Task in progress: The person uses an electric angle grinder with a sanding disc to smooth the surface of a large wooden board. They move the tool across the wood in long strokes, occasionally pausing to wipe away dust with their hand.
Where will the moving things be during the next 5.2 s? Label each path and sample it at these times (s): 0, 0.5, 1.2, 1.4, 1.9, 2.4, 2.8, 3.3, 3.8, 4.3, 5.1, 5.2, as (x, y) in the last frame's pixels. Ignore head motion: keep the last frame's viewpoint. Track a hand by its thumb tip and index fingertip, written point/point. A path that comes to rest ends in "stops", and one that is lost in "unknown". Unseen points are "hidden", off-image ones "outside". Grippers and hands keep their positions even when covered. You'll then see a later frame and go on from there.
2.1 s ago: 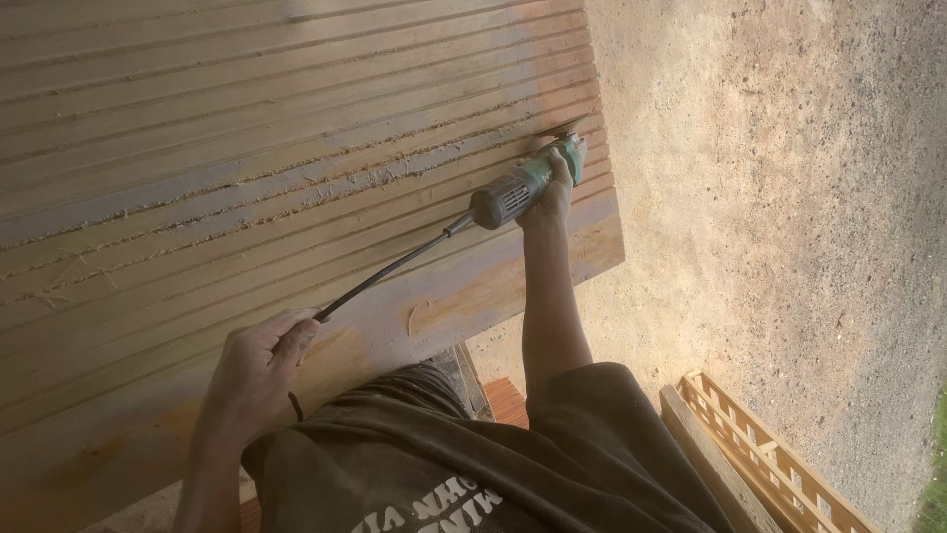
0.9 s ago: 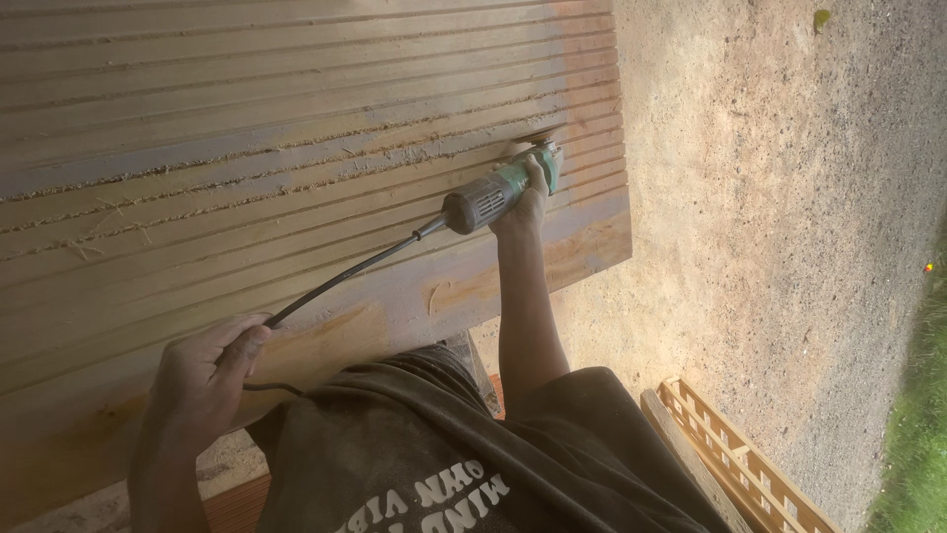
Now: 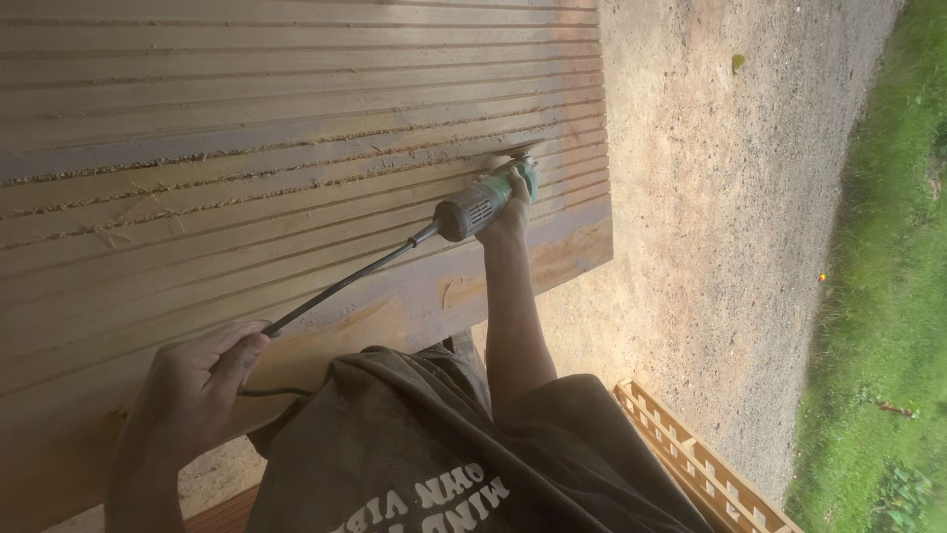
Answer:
green angle grinder: (487, 198) (485, 205) (474, 215) (473, 218) (471, 217) (466, 221) (462, 222) (461, 221) (457, 219) (442, 223) (432, 225) (429, 224)
black power cord: (340, 284) (337, 288) (322, 303) (320, 306) (317, 304) (309, 303) (306, 301) (295, 304) (283, 308) (261, 316) (240, 324) (230, 322)
left hand: (257, 338)/(262, 323) (254, 338)/(262, 325) (230, 358)/(241, 357) (229, 359)/(241, 356) (231, 360)/(247, 353) (220, 358)/(235, 350) (217, 354)/(233, 347) (205, 359)/(220, 351) (186, 368)/(197, 360) (161, 383)/(181, 380) (128, 390)/(147, 385) (120, 386)/(145, 378)
right hand: (516, 171)/(495, 172) (512, 180)/(490, 181) (504, 187)/(488, 188) (503, 190)/(487, 191) (502, 190)/(487, 191) (498, 192)/(482, 193) (495, 193)/(480, 193) (493, 190)/(477, 191) (488, 188)/(473, 188) (475, 189)/(461, 190) (461, 190)/(449, 192) (460, 191)/(444, 195)

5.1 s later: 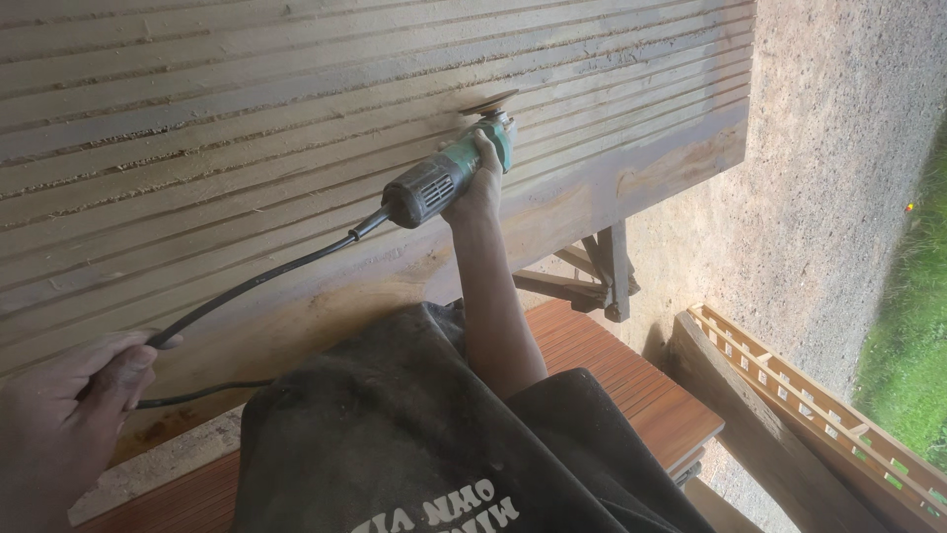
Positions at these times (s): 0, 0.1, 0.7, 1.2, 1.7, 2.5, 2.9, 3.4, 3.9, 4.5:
green angle grinder: (448, 172) (445, 171) (443, 173) (430, 181) (419, 186) (408, 191) (395, 190) (378, 191) (355, 194) (311, 202)
black power cord: (249, 283) (238, 280) (212, 280) (193, 294) (184, 304) (172, 317) (158, 320) (124, 321) (79, 333) (18, 362)
left hand: (140, 352)/(161, 345) (131, 348)/(157, 338) (92, 357)/(123, 347) (78, 379)/(105, 367) (71, 389)/(96, 372) (39, 415)/(70, 392) (19, 424)/(52, 407) outside/(25, 411) outside outside
right hand: (480, 132)/(467, 134) (479, 133)/(462, 138) (476, 136)/(458, 138) (460, 145)/(448, 147) (455, 149)/(441, 151) (438, 154)/(422, 156) (430, 156)/(416, 157) (414, 156)/(398, 158) (393, 159)/(385, 161) (349, 165)/(340, 171)

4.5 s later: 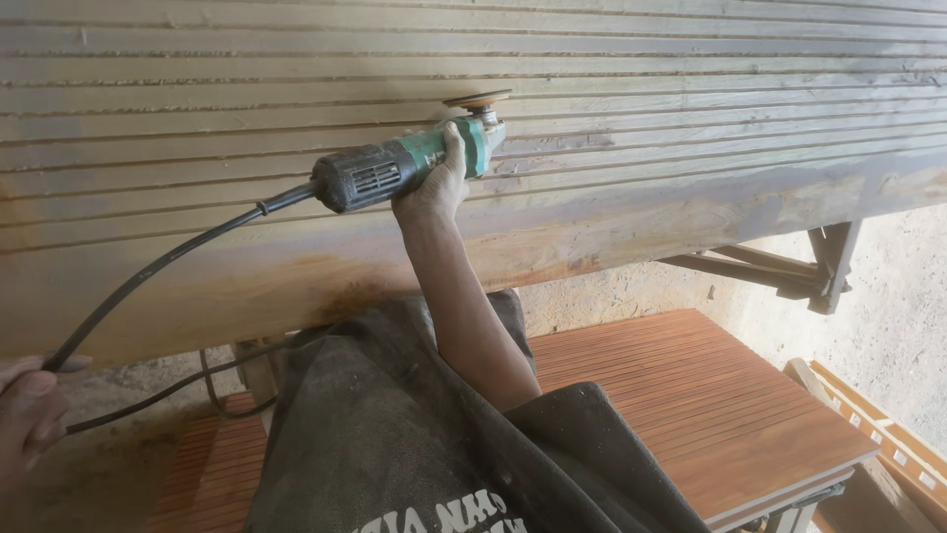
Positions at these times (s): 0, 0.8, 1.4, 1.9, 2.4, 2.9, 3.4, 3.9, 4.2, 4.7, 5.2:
green angle grinder: (410, 158) (212, 183) (233, 264) (19, 414) outside outside outside outside outside outside outside
black power cord: (148, 271) (131, 445) (174, 458) stops
left hand: (44, 379)/(71, 371) (143, 432)/(104, 414) (291, 362)/(247, 340) (199, 461)/(177, 418) outside outside outside outside/(7, 326) outside/(8, 312) outside outside
right hand: (452, 124)/(441, 131) (242, 136)/(287, 138) (180, 279)/(247, 210) outside/(4, 412) outside outside outside outside outside outside outside

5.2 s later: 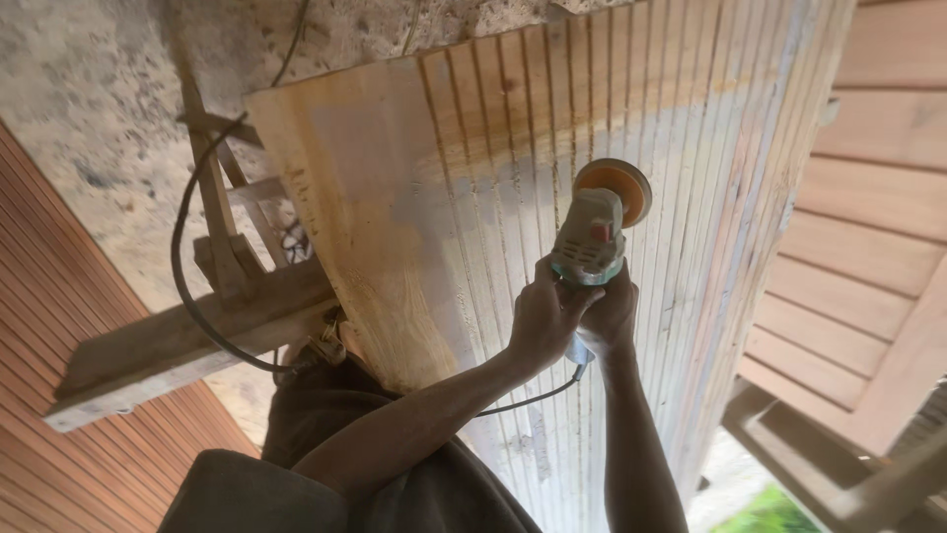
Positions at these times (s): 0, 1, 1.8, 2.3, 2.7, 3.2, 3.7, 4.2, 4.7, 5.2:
green angle grinder: (590, 249) (589, 259) (579, 251) (572, 258) (562, 260) (552, 263) (546, 267) (541, 266) (536, 271) (537, 288)
left hand: (599, 289)/(564, 259) (589, 303)/(557, 270) (575, 293)/(552, 265) (567, 298)/(547, 272) (559, 302)/(540, 275) (553, 307)/(535, 279) (547, 308)/(532, 282) (541, 307)/(529, 279) (536, 311)/(527, 285) (536, 329)/(526, 294)
right hand: (561, 277)/(589, 251) (552, 287)/(584, 260) (547, 284)/(577, 266) (541, 291)/(574, 273) (531, 295)/(565, 275) (526, 297)/(557, 279) (521, 297)/(551, 277) (518, 294)/(550, 275) (517, 299)/(549, 283) (521, 317)/(553, 293)

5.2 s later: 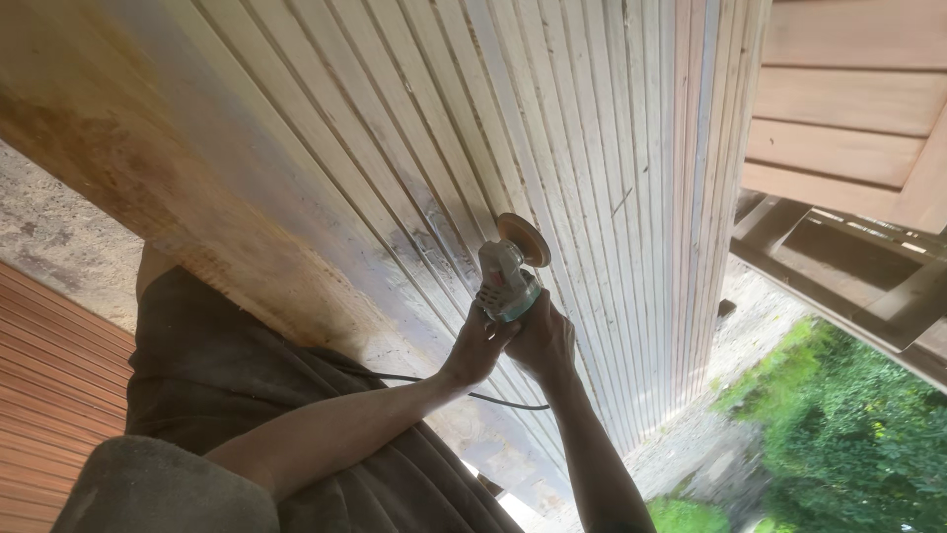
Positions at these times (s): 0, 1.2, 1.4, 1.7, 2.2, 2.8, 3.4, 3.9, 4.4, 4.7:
green angle grinder: (507, 281) (524, 452) (526, 454) (574, 449) (588, 403) (582, 404) (570, 465) (545, 491) (539, 482) (549, 471)
left hand: (514, 326)/(499, 288) (496, 260)/(516, 244) (500, 260)/(520, 240) (491, 262)/(502, 241) (491, 245)/(509, 227) (486, 229)/(496, 227) (474, 215)/(481, 210) (509, 484)/(495, 465) (502, 501)/(499, 477) (520, 487)/(516, 453)
right hand: (495, 318)/(524, 286) (514, 445)/(521, 435) (532, 462)/(535, 444) (581, 461)/(580, 437) (599, 415)/(592, 398) (594, 416)/(588, 400) (575, 472)/(574, 451) (548, 508)/(559, 481) (551, 485)/(544, 473) (565, 467)/(555, 459)

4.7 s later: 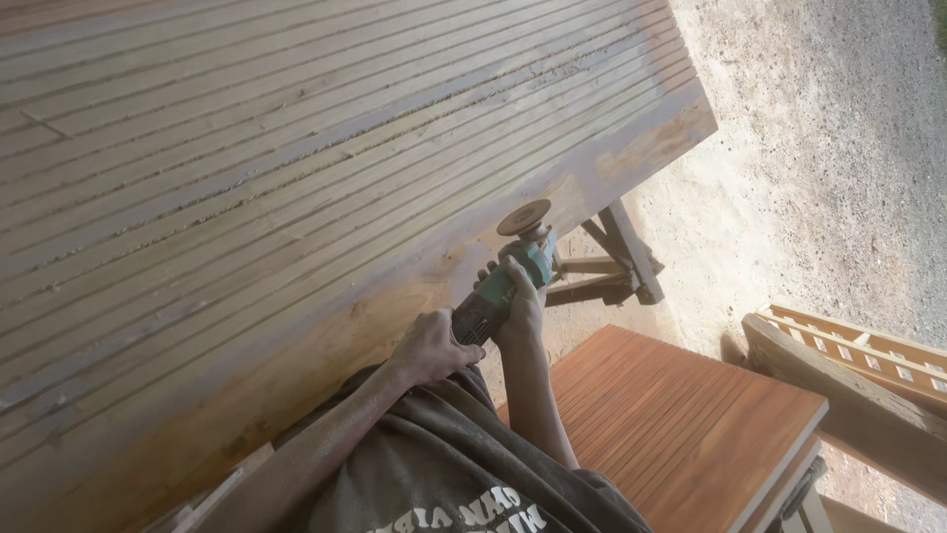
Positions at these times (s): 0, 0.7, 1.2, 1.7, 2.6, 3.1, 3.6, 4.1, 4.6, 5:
green angle grinder: (505, 284) (561, 159) (549, 131) (543, 125) (460, 167) (575, 121) (603, 92) (626, 96) (626, 85) (600, 90)
black power cord: (315, 382) (315, 382) (315, 382) (315, 382) (434, 292) (480, 257) (488, 237) (526, 222) (519, 210) (482, 218)
left hand: (479, 352)/(454, 331) (561, 197)/(536, 193) (541, 161)/(525, 161) (541, 147)/(527, 152) (459, 209)/(435, 210) (495, 226)/(482, 249) (459, 234)/(462, 249) (506, 205)/(501, 220) (501, 191)/(499, 211) (467, 205)/(469, 217)
right hand: (509, 260)/(516, 253) (562, 143)/(553, 149) (552, 119)/(542, 125) (548, 113)/(540, 122) (463, 143)/(457, 152) (588, 86)/(573, 95) (612, 63)/(600, 75) (638, 65)/(628, 76) (637, 52)/(627, 61) (612, 61)/(604, 67)

